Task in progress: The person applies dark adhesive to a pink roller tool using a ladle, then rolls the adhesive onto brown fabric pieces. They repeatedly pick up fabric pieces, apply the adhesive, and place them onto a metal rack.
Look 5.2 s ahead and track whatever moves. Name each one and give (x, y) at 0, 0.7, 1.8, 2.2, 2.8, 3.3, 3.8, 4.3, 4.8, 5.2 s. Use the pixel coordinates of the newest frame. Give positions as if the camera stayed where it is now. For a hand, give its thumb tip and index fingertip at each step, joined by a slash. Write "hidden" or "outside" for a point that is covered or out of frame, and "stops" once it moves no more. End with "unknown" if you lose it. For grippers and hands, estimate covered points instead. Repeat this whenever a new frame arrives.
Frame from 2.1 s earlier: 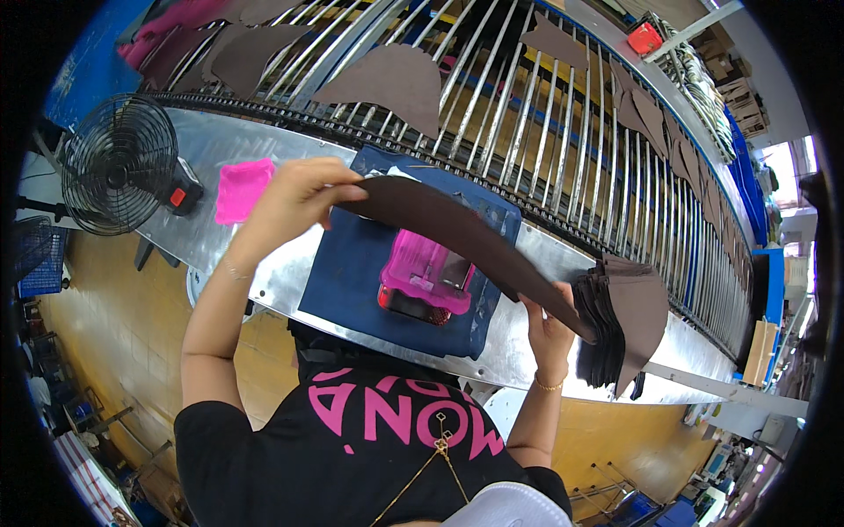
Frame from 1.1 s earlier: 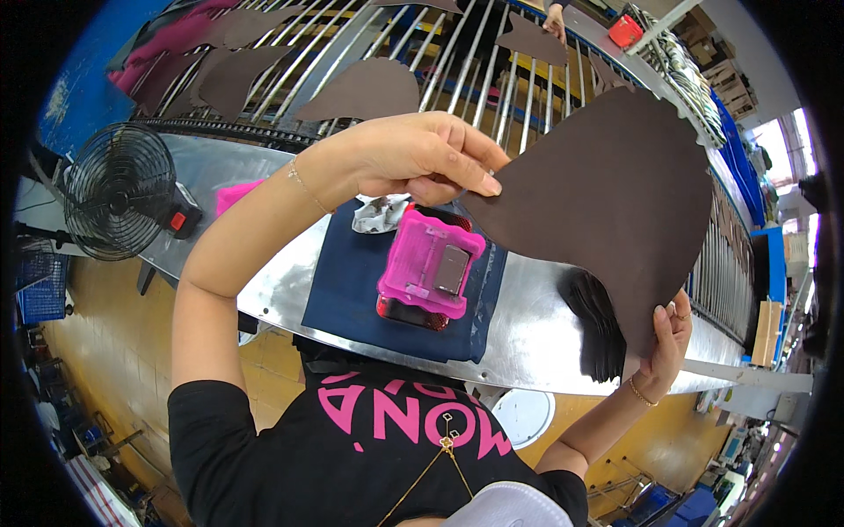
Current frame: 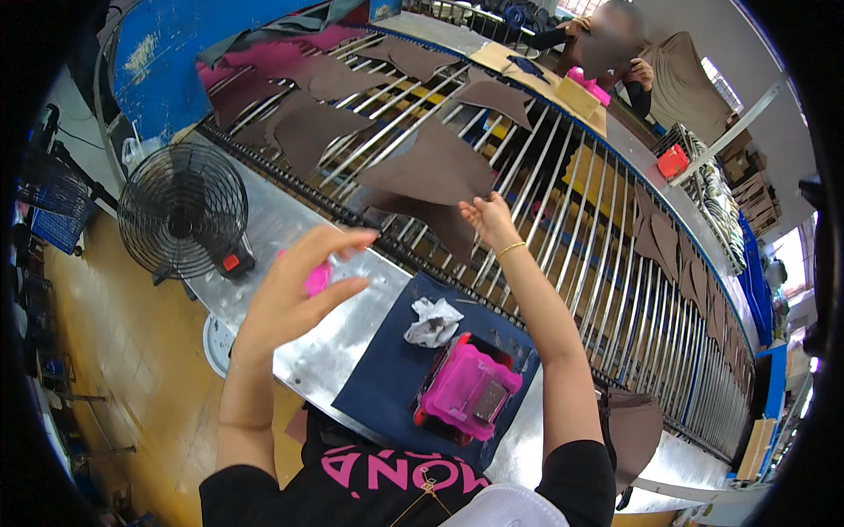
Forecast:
brown fabric piece: (433, 169) (415, 170) stops
brown fabric piece: (636, 432) (636, 432) (623, 296) (531, 309) (581, 455) (618, 360) (443, 155) (434, 161) (436, 189) (436, 189)
brown fabric piece: hidden hidden (626, 466) (626, 466) (626, 466) (626, 466) (634, 435) (645, 439) (662, 334) (534, 308)
left hand: (364, 283)/(372, 234) (403, 313)/(419, 289) (482, 309)/(491, 280) (355, 279)/(359, 269) (496, 400)/(501, 393) (577, 320)/(571, 312) (423, 172)/(407, 163) (432, 174)/(410, 159) (524, 288)/(527, 259) (371, 275)/(367, 264)
right hand: (477, 197)/(480, 190) (628, 444)/(638, 447) (610, 418)/(618, 404) (510, 397)/(513, 393) (602, 483)/(606, 478) (688, 439)/(705, 426) (631, 465)/(634, 476) (649, 472)/(664, 470) (601, 411)/(628, 396) (513, 394)/(516, 388)

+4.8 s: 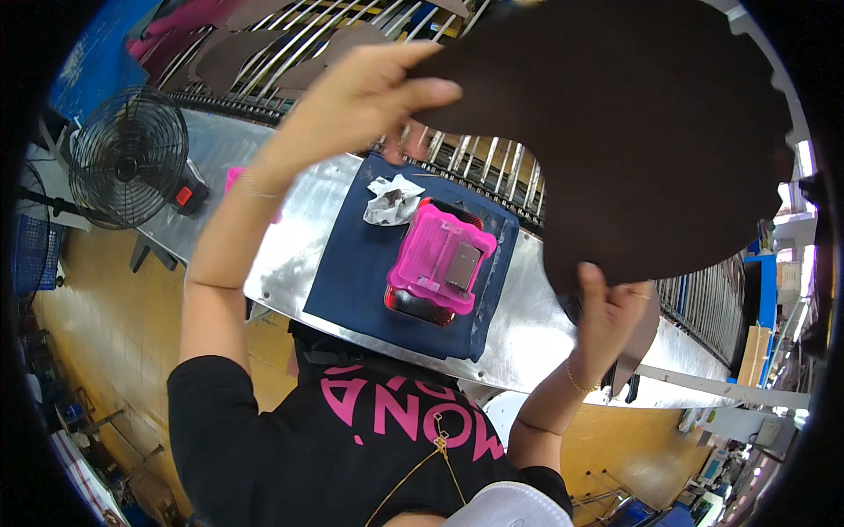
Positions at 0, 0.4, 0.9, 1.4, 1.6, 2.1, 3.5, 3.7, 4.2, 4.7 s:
brown fabric piece: (640, 132) (487, 147) (545, 298) (651, 282) (571, 115) (370, 65) (357, 63) stops
brown fabric piece: (642, 336) (642, 336) (642, 336) (642, 336) (642, 336) (633, 308) (479, 175) (502, 229) (629, 294) (490, 110)
left hand: (459, 102)/(463, 85) (298, 137)/(295, 130) (418, 232)/(420, 222) (609, 243)/(582, 220) (510, 88)/(492, 92) (335, 70)/(333, 71) (303, 140)/(298, 123) (365, 185)/(362, 169) (500, 248)/(506, 235) (318, 153)/(319, 136)
right hand: (592, 263)/(619, 246) (488, 256)/(490, 249) (549, 327)/(550, 323) (682, 356)/(682, 352) (674, 330)/(682, 325) (626, 355)/(635, 370) (487, 265)/(493, 254) (521, 290)/(523, 282) (627, 342)/(628, 335) (527, 162)/(531, 157)

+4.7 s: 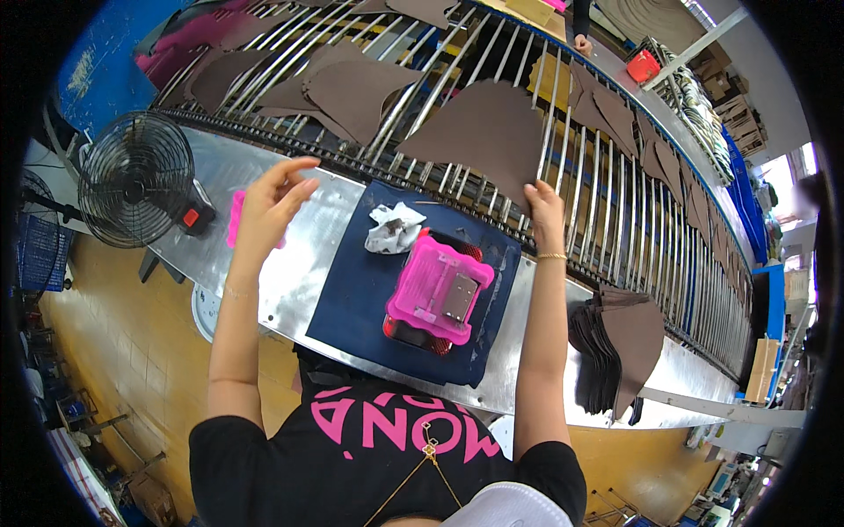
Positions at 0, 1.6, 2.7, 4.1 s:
brown fabric piece: (485, 134) (446, 162) stops
brown fabric piece: (634, 343) (631, 343) (433, 242) (485, 108)
left hand: (314, 185)/(315, 168) (353, 194)/(364, 176) (281, 170)/(288, 160) (334, 96)/(325, 67)
right hand: (526, 184)/(530, 178) (621, 383)/(626, 391) (473, 295)/(476, 273) (523, 156)/(529, 151)

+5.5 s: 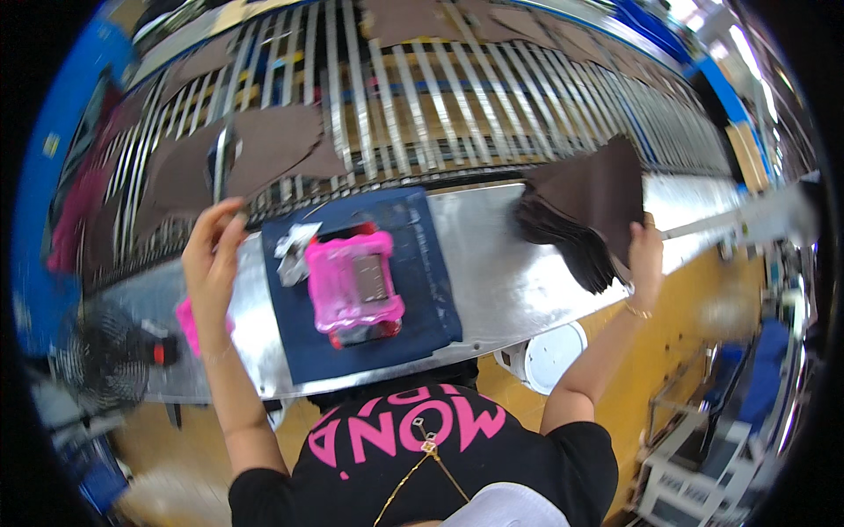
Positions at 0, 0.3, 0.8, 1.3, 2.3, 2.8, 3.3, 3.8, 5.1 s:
brown fabric piece: (600, 191) (478, 94) (236, 214) (373, 262) (420, 94) (253, 107) (244, 140) stops
brown fabric piece: hidden hidden (578, 209) (578, 209) (578, 209) (594, 200) (601, 202) (564, 89) (562, 228)
left hand: (240, 220)/(241, 201) (286, 201)/(270, 160) (159, 274)/(162, 265) (283, 271)/(279, 264) (360, 34)/(359, 11) (254, 144)/(246, 141) (245, 172)/(232, 176) (304, 194)/(296, 150) (408, 269)/(404, 256)
right hand: (636, 224)/(647, 217) (580, 174)/(580, 158) (369, 256)/(370, 241) (470, 267)/(467, 254) (596, 69)/(596, 49) (623, 204)/(631, 194) (626, 241)/(645, 240) (631, 191)/(634, 169) (612, 266)/(612, 258)

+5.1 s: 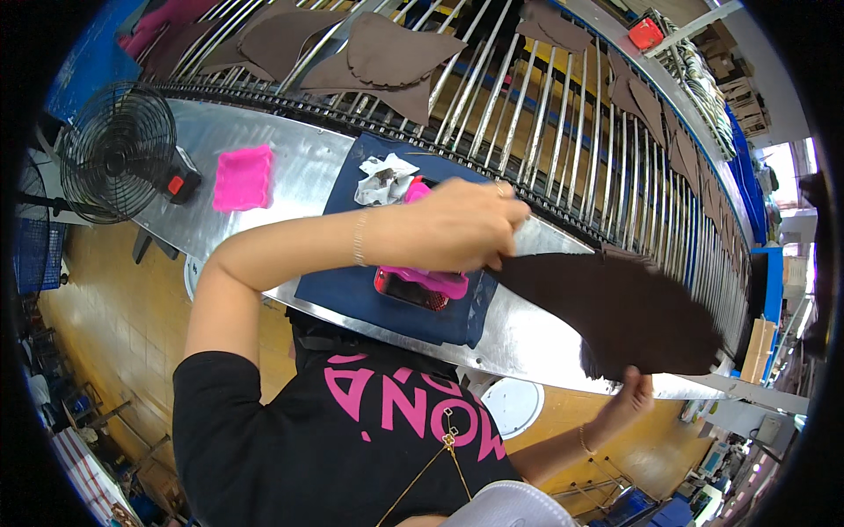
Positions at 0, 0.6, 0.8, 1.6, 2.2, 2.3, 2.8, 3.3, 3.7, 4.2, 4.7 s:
brown fabric piece: (620, 310) (479, 40) (419, 49) (390, 49) stops
brown fabric piece: hidden (636, 309) (636, 304) (710, 200) (475, 109) (479, 127) (594, 301) (570, 116) (500, 114) stops
left hand: (497, 262)/(502, 250) (431, 50)/(428, 46) (386, 62)/(383, 59) (496, 139)/(496, 101) (266, 117)/(269, 106) (286, 139)/(288, 130) (457, 246)/(459, 234) (386, 132)/(394, 113) (317, 133)/(323, 113) (370, 126)/(379, 104) (417, 108)/(416, 102)
right hand: (628, 363)/(631, 357) (642, 348)/(654, 357) (625, 349)/(637, 360) (684, 310)/(688, 296) (473, 240)/(475, 232) (486, 249)/(488, 240) (599, 344)/(603, 339) (606, 187)/(607, 181) (568, 157)/(581, 156) (623, 348)/(632, 363) (632, 358)/(644, 364)

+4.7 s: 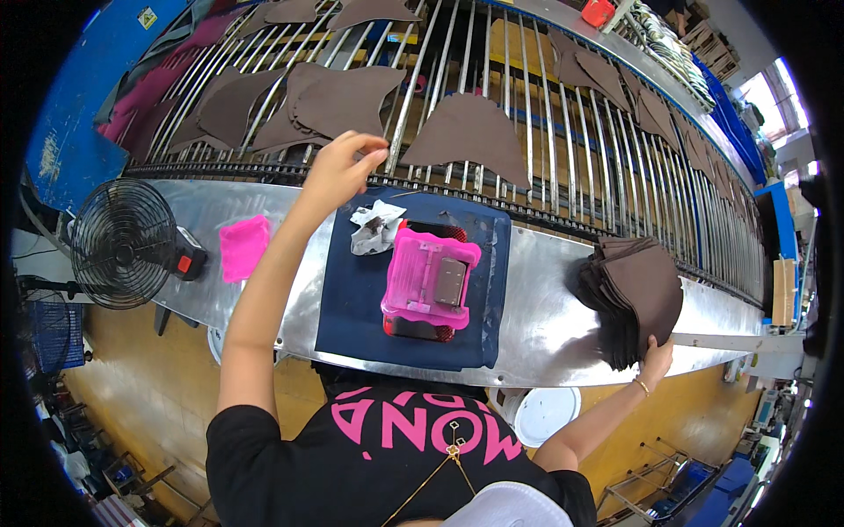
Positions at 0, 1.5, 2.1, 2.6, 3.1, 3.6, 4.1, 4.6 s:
brown fabric piece: (649, 290) (451, 138) (468, 283) (642, 319) (597, 96) (432, 114) (459, 127) (459, 127)
left hand: (383, 155)/(382, 147) (275, 165)/(278, 154) (354, 254)/(357, 251) (505, 275)/(507, 265) (463, 28)/(455, 9) (301, 109)/(289, 74) (348, 133)/(349, 94) (395, 161)/(402, 115)
right hand: (655, 336)/(668, 338) (493, 260)/(501, 244) (528, 306)/(526, 301) (644, 364)/(651, 359) (623, 148)/(623, 156) (454, 141)/(457, 133) (647, 289)/(654, 293) (650, 330)/(663, 334)

